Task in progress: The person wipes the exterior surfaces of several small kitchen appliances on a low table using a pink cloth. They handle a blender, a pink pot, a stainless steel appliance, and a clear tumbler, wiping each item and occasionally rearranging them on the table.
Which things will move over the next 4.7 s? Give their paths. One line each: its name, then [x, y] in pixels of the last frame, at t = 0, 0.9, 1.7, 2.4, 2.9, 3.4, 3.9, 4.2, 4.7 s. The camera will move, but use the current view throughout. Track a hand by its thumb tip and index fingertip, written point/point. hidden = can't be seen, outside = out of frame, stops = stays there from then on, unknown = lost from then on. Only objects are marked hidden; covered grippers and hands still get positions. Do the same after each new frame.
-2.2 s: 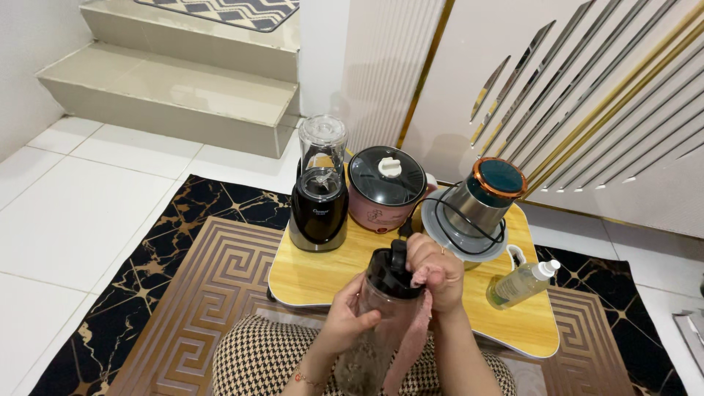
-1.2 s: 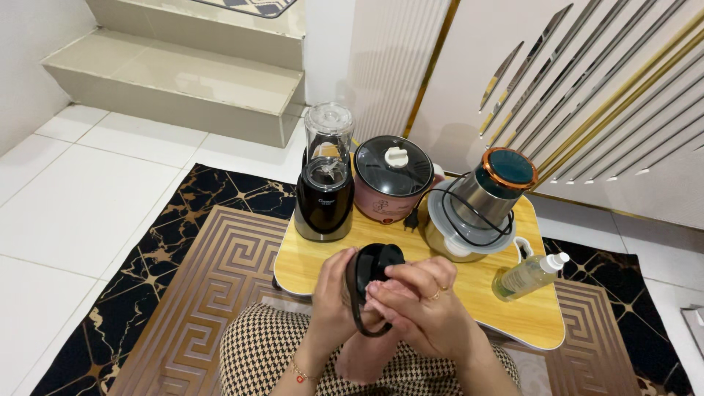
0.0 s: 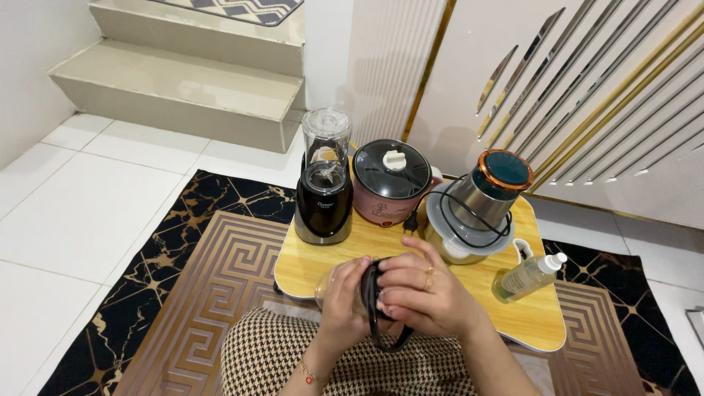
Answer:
clear tumbler with black lid: [365, 293] [367, 288] [372, 301] [363, 289] [369, 271] [348, 282] [385, 291] [339, 288] [309, 288]
pink cloth: [384, 311] [392, 316] [400, 301] [387, 351] [378, 342] [402, 328] [418, 318] [377, 336] [359, 345]
left hand: [393, 301]/[365, 256] [391, 308]/[351, 254] [366, 296]/[370, 261] [338, 264]/[344, 234] [379, 287]/[349, 241] [325, 267]/[336, 248] [400, 320]/[374, 276] [354, 303]/[323, 262] [348, 303]/[320, 272]
right hand: [384, 309]/[384, 298] [392, 299]/[396, 288] [399, 244]/[396, 244] [391, 299]/[388, 272] [401, 283]/[397, 250] [389, 351]/[407, 319] [427, 266]/[425, 247] [372, 331]/[377, 288] [358, 289]/[348, 300]

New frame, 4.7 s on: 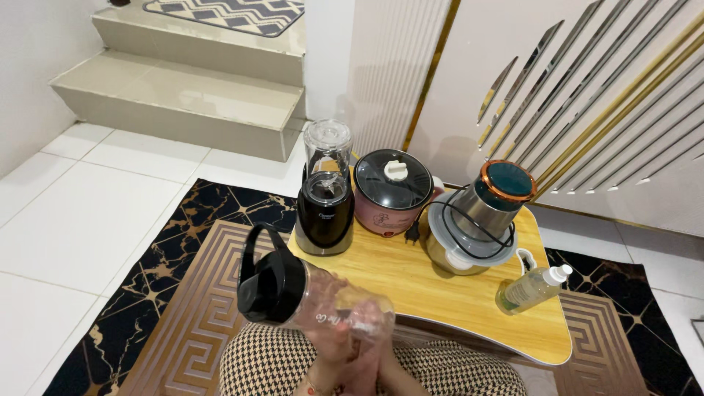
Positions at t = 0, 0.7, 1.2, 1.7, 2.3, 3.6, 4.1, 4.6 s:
clear tumbler with black lid: [313, 299] [303, 238] [310, 234] stops
pink cloth: [363, 358] [324, 171] [364, 169] [425, 215] [423, 214] [424, 142] [420, 174] [428, 172]
left hand: [353, 314]/[325, 282] [326, 260]/[274, 237] [332, 259]/[282, 233] [333, 255]/[283, 232] [333, 255]/[284, 233] [394, 204]/[391, 184] [403, 168]/[388, 154] [402, 165]/[397, 160]
right hand: [362, 300]/[352, 311] [287, 131]/[299, 114] [412, 124]/[395, 132] [404, 168]/[396, 158] [404, 169]/[399, 162] [448, 119]/[438, 117] [413, 184]/[414, 173] [407, 160]/[398, 148]

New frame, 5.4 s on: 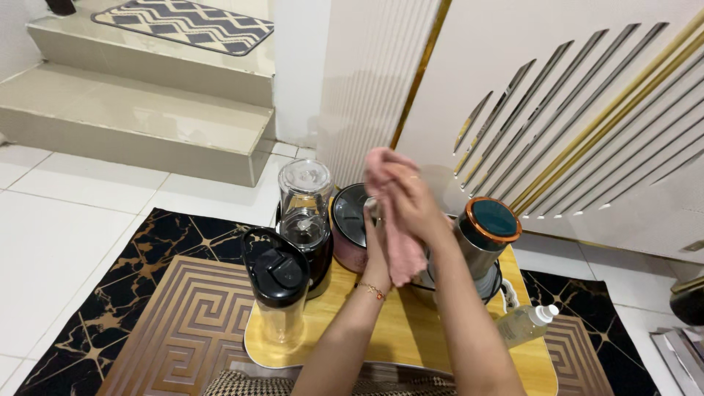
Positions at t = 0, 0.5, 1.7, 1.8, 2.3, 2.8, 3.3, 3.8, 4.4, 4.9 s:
pink cloth: [396, 220] [368, 214] [458, 232] [452, 231] [466, 250] [457, 234] [466, 256] [469, 269] [514, 229] [499, 263]
left hand: [404, 222]/[396, 198] [406, 229]/[399, 197] [453, 245]/[447, 212] [463, 257]/[453, 221] [468, 246]/[449, 213] [472, 260]/[452, 218] [471, 254]/[448, 225] [470, 263]/[446, 232] [484, 279]/[446, 229] [473, 274]/[443, 230]
right hand: [393, 188]/[386, 170] [368, 187]/[367, 185] [473, 205]/[482, 191] [465, 185]/[467, 184] [503, 227]/[503, 212] [461, 214]/[463, 203] [474, 226]/[480, 215] [482, 246]/[486, 228] [445, 226]/[446, 221] [505, 210]/[488, 207]

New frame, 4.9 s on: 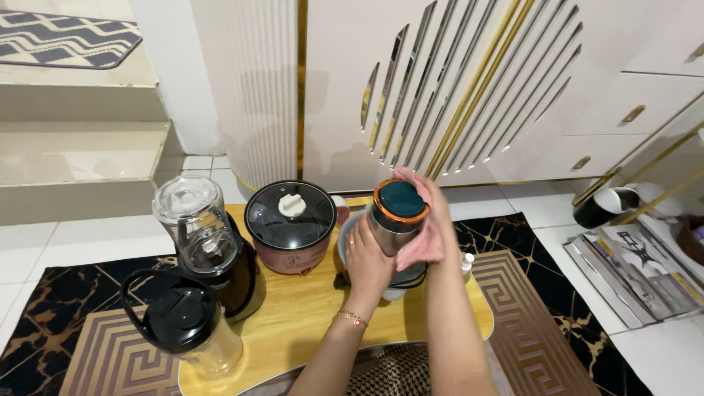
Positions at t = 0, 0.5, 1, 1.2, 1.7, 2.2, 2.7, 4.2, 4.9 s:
pink cloth: [424, 231] [403, 280] [372, 285] [366, 287] [429, 335] [389, 222] [385, 226] [417, 203] [401, 263]
black power cord with plug: hidden hidden hidden [328, 283] [343, 295] [310, 308] stops
left hand: [400, 249]/[362, 214] [401, 266]/[352, 226] [367, 288]/[355, 262] [371, 290]/[353, 266] [308, 308]/[301, 313] [396, 263]/[353, 216] [391, 246]/[365, 212] [413, 261]/[369, 212] [382, 248]/[360, 213]
right hand: [418, 180]/[403, 180] [434, 252]/[427, 244] [333, 268]/[325, 254] [375, 270]/[362, 261] [449, 304]/[443, 296] [376, 193]/[381, 173] [377, 210]/[391, 184] [448, 185]/[427, 169] [434, 212]/[417, 196]

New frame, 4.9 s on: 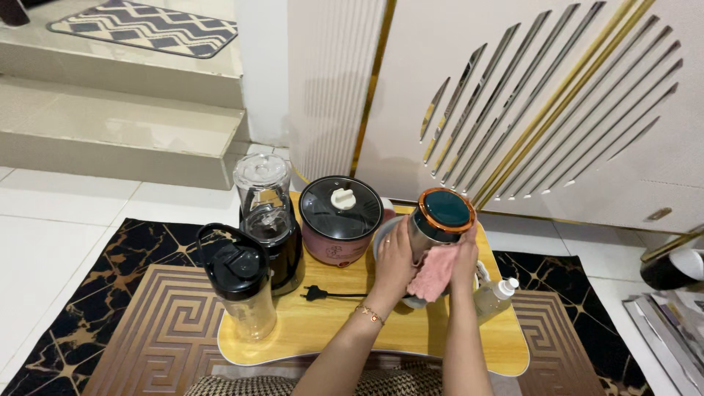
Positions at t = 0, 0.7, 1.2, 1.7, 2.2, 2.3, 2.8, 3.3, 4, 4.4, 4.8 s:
pink cloth: [436, 271] [388, 330] [339, 309] [437, 350] [470, 359] [471, 352] [464, 298] hidden hidden hidden [460, 310]
stainless steel chopper with teal top: [431, 236] [431, 236] [431, 236] [431, 236] [434, 240] [434, 240] [423, 255] [418, 261] [430, 280] [428, 275] [428, 275]
small clear spray bottle: [492, 300] [492, 300] [492, 300] [492, 300] [492, 300] [496, 295] [475, 225] stops
black power cord with plug: [343, 295] [359, 303] [359, 294] [369, 299] [326, 297] stops
left hand: [418, 253]/[403, 215] [336, 323]/[337, 299] [322, 311]/[323, 295] [335, 311]/[335, 292] [425, 290]/[371, 255] [423, 292]/[371, 258] [388, 297]/[359, 257] [385, 278]/[355, 252] [443, 315]/[390, 245] [441, 307]/[399, 245] [443, 304]/[399, 244]
right hand: [478, 226]/[462, 208] [354, 334]/[353, 313] [326, 296]/[320, 276] [418, 347]/[402, 332] [465, 324]/[511, 313] [457, 318]/[502, 297] [452, 263]/[469, 257] [445, 241]/[446, 232] [457, 284]/[459, 270] [464, 291]/[464, 283] [464, 321]/[461, 307]

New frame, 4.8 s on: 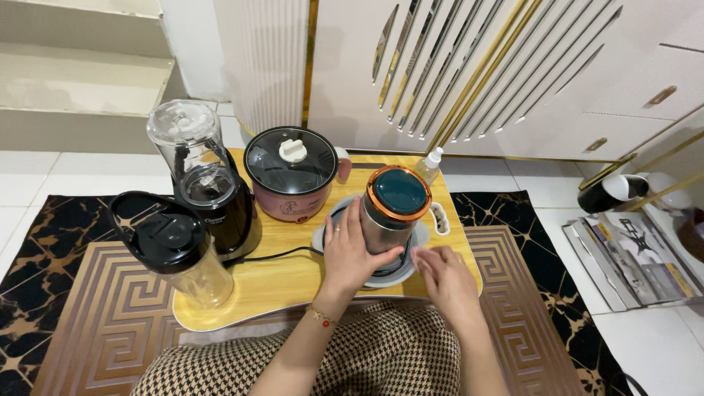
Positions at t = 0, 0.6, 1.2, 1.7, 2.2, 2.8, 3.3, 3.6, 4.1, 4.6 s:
pink cloth: [419, 256] [469, 216] [376, 193] [386, 216] [387, 213] [436, 179] [438, 232] [439, 261] [440, 306] [439, 311]
stainless steel chopper with teal top: [385, 225] [379, 233] [380, 238] [389, 254] [388, 251] [390, 249] [390, 249] [391, 252] [392, 242] [379, 236]
black power cord with plug: [283, 254] [283, 254] [305, 250] [307, 265] [304, 250] [391, 284] [391, 290] [400, 294] stops
left hand: [402, 252]/[354, 197] [345, 281]/[308, 250] [300, 250]/[298, 241] [312, 244]/[311, 243] [292, 217]/[281, 196] [374, 213]/[383, 208] [378, 213]/[386, 209] [384, 272]/[375, 207] [392, 277]/[363, 211] [349, 281]/[314, 260]
right hand: [423, 266]/[420, 254] [481, 197]/[486, 176] [382, 210]/[376, 179] [397, 228]/[384, 207] [402, 222]/[390, 204] [450, 191]/[443, 178] [408, 232]/[408, 214] [416, 213]/[420, 212] [434, 275]/[430, 266] [441, 288]/[443, 268]

